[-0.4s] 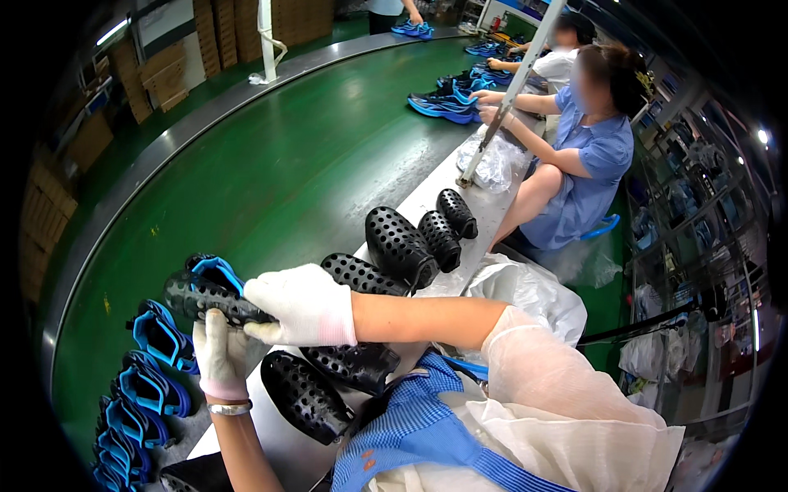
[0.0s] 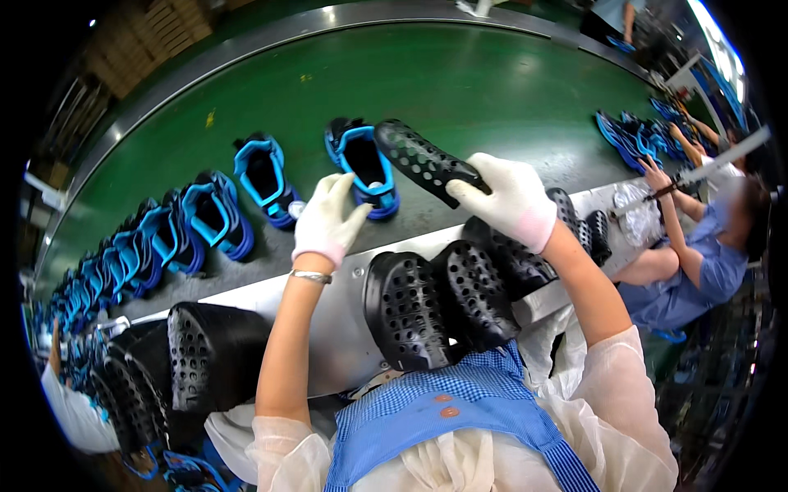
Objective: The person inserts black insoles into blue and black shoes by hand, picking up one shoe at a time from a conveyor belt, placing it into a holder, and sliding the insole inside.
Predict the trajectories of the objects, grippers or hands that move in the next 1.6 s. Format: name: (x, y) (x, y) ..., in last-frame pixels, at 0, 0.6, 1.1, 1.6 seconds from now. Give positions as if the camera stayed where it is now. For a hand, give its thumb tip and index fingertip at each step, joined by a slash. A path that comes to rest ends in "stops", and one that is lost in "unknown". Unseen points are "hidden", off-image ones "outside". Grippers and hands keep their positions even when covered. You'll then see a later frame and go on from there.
black perforated shoe insert: (428, 164) (364, 155) hidden hidden
left hand: (367, 207)/(354, 180) (391, 199)/(389, 192) (389, 210)/(380, 206) (394, 200)/(379, 204)
right hand: (451, 187)/(467, 185) (382, 161)/(394, 158) (344, 162)/(354, 164) (345, 168)/(353, 166)

